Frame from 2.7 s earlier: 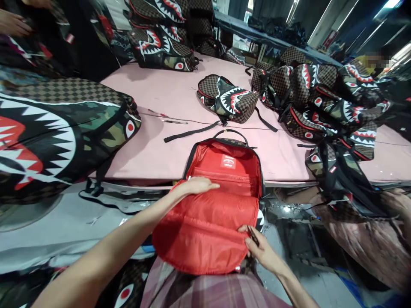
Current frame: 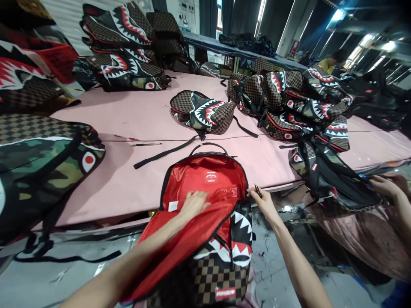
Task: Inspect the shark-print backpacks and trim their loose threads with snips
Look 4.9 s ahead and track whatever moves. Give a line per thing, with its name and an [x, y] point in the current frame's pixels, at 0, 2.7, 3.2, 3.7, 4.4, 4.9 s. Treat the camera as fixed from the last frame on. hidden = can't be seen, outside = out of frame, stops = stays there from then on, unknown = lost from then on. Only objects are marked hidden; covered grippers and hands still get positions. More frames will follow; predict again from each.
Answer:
shark-print checkered backpack with red lining: [200, 227] hidden hidden [240, 216] [232, 208] [234, 207]
small black thread snips: [258, 192] hidden hidden [284, 185] hidden hidden

